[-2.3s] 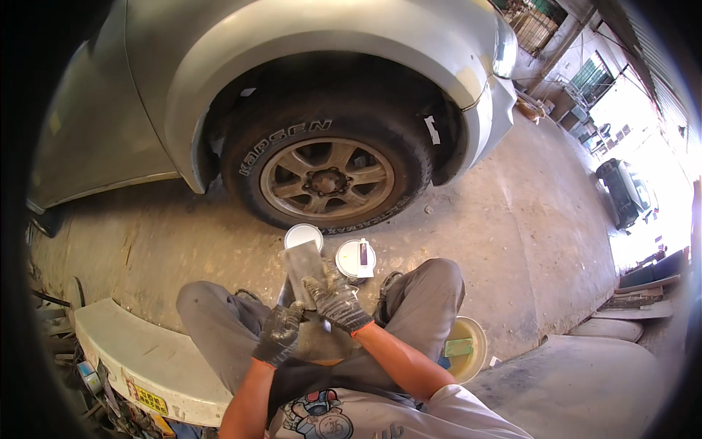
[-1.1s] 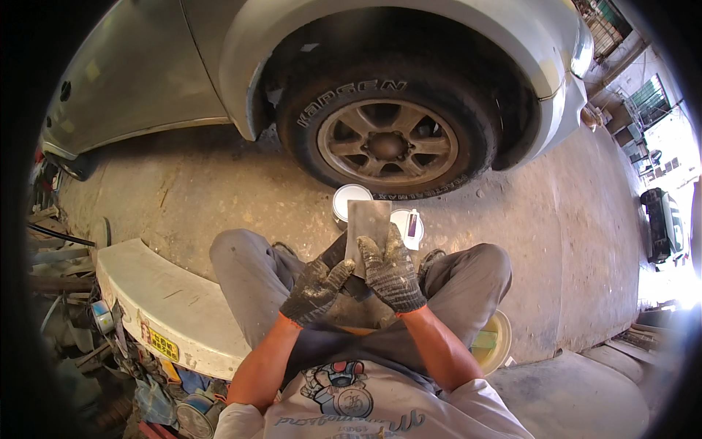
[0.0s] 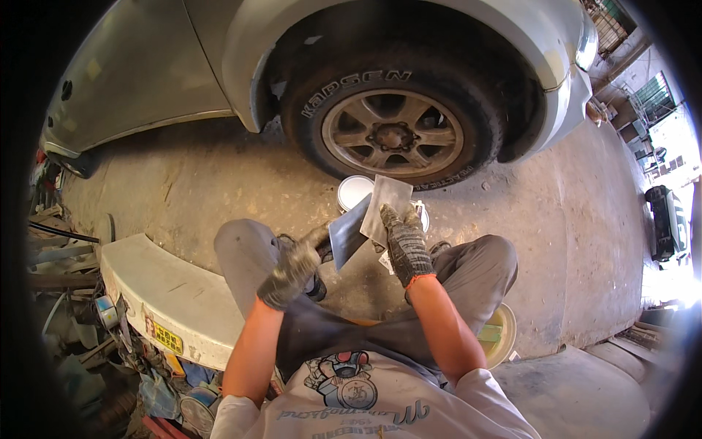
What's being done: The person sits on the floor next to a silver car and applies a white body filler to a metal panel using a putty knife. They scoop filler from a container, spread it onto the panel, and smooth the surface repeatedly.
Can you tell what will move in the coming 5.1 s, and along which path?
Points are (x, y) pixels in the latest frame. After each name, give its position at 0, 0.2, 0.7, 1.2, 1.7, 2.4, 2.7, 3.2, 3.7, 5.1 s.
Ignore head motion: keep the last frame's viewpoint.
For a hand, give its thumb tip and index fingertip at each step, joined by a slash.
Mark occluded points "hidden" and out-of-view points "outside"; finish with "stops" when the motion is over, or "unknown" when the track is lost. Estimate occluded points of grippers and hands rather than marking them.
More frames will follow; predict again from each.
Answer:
dull gray metal putty scraper: (386, 207) (368, 216) (344, 229) (360, 227) (385, 217) (361, 242) (362, 278) (370, 282) (367, 277) (373, 238)
shiny metal putty scraper: (348, 234) (331, 235) (344, 290) (353, 284) (322, 243) (334, 228) (344, 235) stops
left hand: (335, 252)/(338, 228) (345, 258)/(332, 225) (341, 281)/(353, 261) (354, 284)/(364, 272) (322, 243)/(318, 238) (340, 255)/(339, 238) (349, 253)/(343, 240) (343, 251)/(341, 241) (347, 253)/(340, 241) (363, 264)/(358, 246)
right hand: (378, 214)/(371, 209) (365, 234)/(367, 209) (348, 261)/(341, 241) (357, 235)/(368, 221) (375, 227)/(384, 213) (360, 264)/(356, 245) (369, 282)/(359, 267) (369, 281)/(359, 266) (364, 274)/(357, 257) (403, 233)/(382, 229)

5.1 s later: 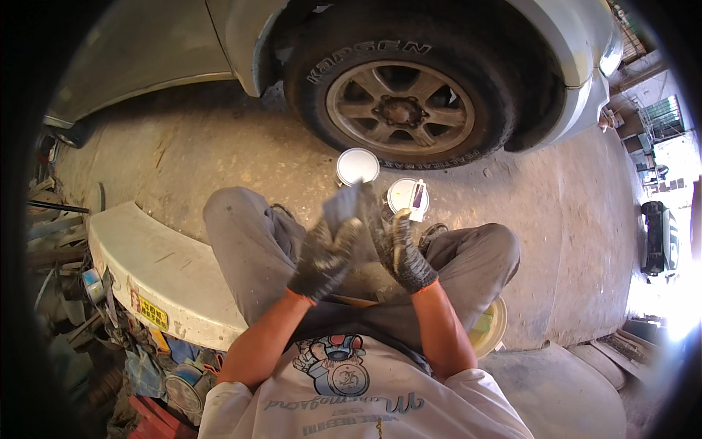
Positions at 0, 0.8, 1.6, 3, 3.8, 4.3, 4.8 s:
dull gray metal putty scraper: (373, 214) (377, 202) (377, 199) (376, 211) (398, 193) (383, 201) (367, 219)
shiny metal putty scraper: (342, 211) (382, 238) (371, 232) (344, 210) (345, 233) (335, 229) (306, 200)
left hand: (363, 242)/(358, 222) (377, 243)/(371, 222) (369, 236)/(366, 221) (359, 242)/(361, 220) (340, 234)/(342, 231) (342, 244)/(335, 229) (316, 220)/(310, 202)
right hand: (405, 211)/(383, 206) (402, 199)/(376, 209) (405, 208)/(377, 210) (388, 219)/(371, 209) (395, 203)/(399, 195) (382, 227)/(376, 206) (396, 204)/(391, 186)

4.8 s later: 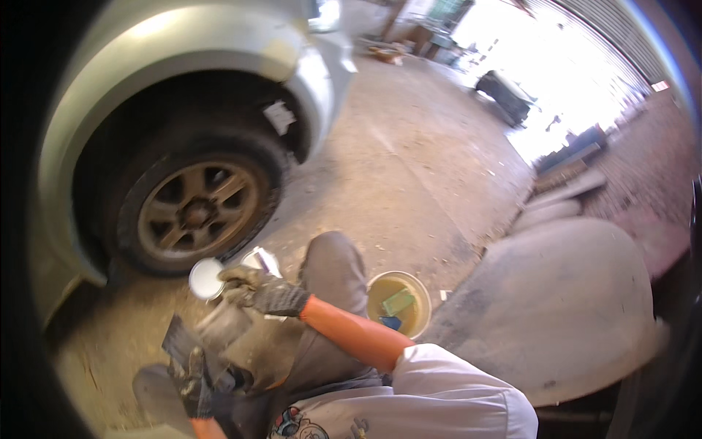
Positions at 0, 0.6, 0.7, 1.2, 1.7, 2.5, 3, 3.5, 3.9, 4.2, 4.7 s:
dull gray metal putty scraper: (224, 324) (198, 306) (196, 310) (226, 331) (225, 340) (235, 332) (222, 309) (217, 312) (221, 334) (236, 350) (235, 347)
shiny metal putty scraper: (182, 342) (184, 334) (184, 335) (195, 333) (186, 334) (206, 342) (201, 346) (192, 340) (184, 339) (193, 341) (192, 338)
left hand: (198, 351)/(188, 341) (181, 335)/(173, 328) (183, 333)/(178, 327) (211, 345)/(207, 340) (204, 347)/(199, 344) (221, 354)/(216, 345) (214, 353)/(208, 349) (204, 351)/(192, 348) (201, 347)/(198, 348) (213, 356)/(202, 350) (208, 354)/(204, 352)
right hand: (231, 296)/(219, 285) (214, 321)/(206, 303) (206, 326)/(198, 303) (232, 347)/(219, 341) (229, 347)/(214, 337) (236, 337)/(217, 323) (222, 307)/(226, 295) (219, 328)/(212, 315) (225, 351)/(212, 332) (246, 368)/(230, 354) (251, 363)/(234, 356)

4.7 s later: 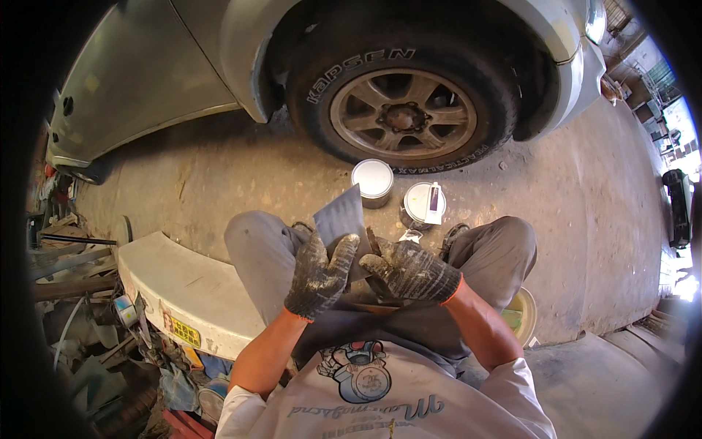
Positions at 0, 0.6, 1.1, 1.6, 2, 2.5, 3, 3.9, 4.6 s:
dull gray metal putty scraper: (375, 255) (390, 204) (345, 230) (404, 204) (360, 219) (332, 213) (354, 239) (357, 232) (347, 226)
shiny metal putty scraper: (341, 221) (353, 266) (348, 265) (326, 230) (358, 268) (383, 237) (398, 208) (391, 207) (384, 210)
left hand: (346, 244)/(342, 239) (334, 260)/(342, 259) (333, 237)/(343, 234) (318, 233)/(322, 233) (340, 238)/(351, 234) (328, 227)/(333, 220) (360, 251)/(361, 233) (349, 245)/(356, 232) (337, 237)/(350, 226)
right hand: (378, 279)/(367, 262) (386, 215)/(392, 190) (368, 265)/(362, 232) (413, 204)/(411, 204) (377, 237)/(374, 228) (392, 242)/(391, 229) (388, 232)/(393, 207) (366, 248)/(378, 224) (367, 239)/(384, 211)

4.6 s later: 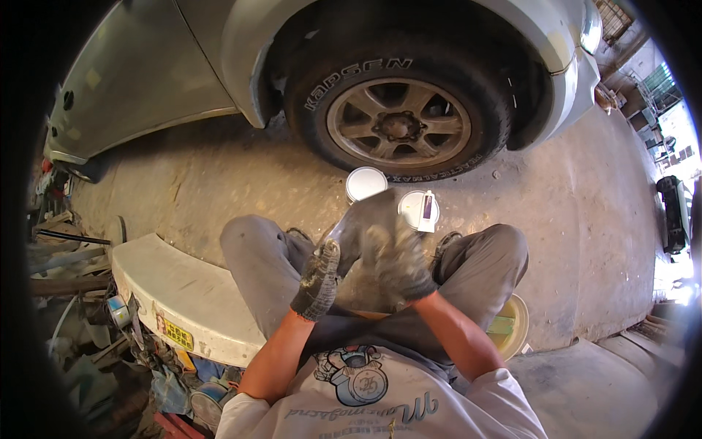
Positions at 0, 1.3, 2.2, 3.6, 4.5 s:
dull gray metal putty scraper: (342, 233) (347, 248) (354, 263) (357, 290) (356, 261)
shiny metal putty scraper: (378, 217) (372, 218) (377, 210) (353, 241) (397, 211)
left hand: (332, 243)/(345, 233) (353, 257)/(354, 235) (351, 253)/(353, 228) (343, 281)/(360, 263) (362, 258)/(362, 248)
right hand: (361, 245)/(379, 218) (367, 251)/(364, 227) (369, 241)/(367, 218) (353, 270)/(353, 248) (399, 226)/(402, 211)

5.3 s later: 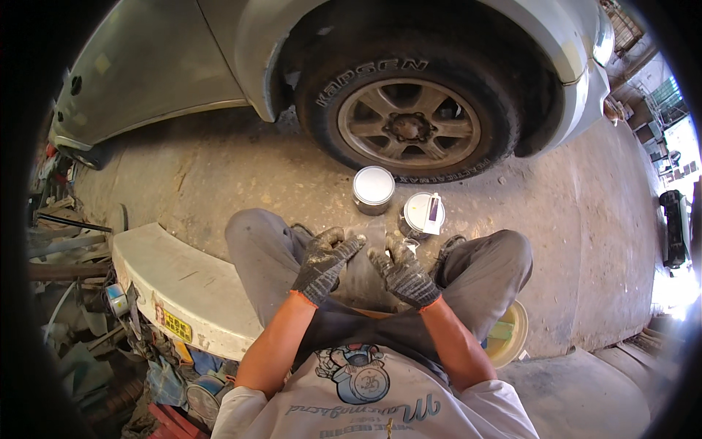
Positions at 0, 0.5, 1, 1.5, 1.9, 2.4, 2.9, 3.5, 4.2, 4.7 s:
dull gray metal putty scraper: (349, 241) (350, 261) (342, 272) (344, 239) (325, 217) (349, 246) (326, 203) (358, 220) (351, 233) (323, 238)
shiny metal putty scraper: (376, 244) (369, 277) (370, 278) (404, 226) (398, 233) (376, 225) (399, 218) (385, 199) (399, 221) (396, 204)
round white can lid: (373, 184) (373, 184) (373, 184) (373, 184) (373, 184) (373, 184) (373, 184) (373, 184) (365, 211) (311, 189)
left hand: (357, 239)/(353, 246) (350, 240)/(357, 244) (341, 249)/(350, 249) (318, 229)/(321, 232) (303, 214)/(302, 215) (325, 229)/(321, 221) (322, 181)/(325, 183) (367, 205)/(353, 203) (355, 222)/(341, 221) (314, 212)/(318, 215)
right hand: (373, 258)/(379, 251) (376, 267)/(377, 249) (379, 279)/(373, 264) (412, 221)/(412, 209) (400, 228)/(405, 223) (388, 233)/(384, 219) (401, 215)/(399, 208) (380, 201)/(379, 200) (394, 223)/(392, 216) (400, 206)/(401, 198)

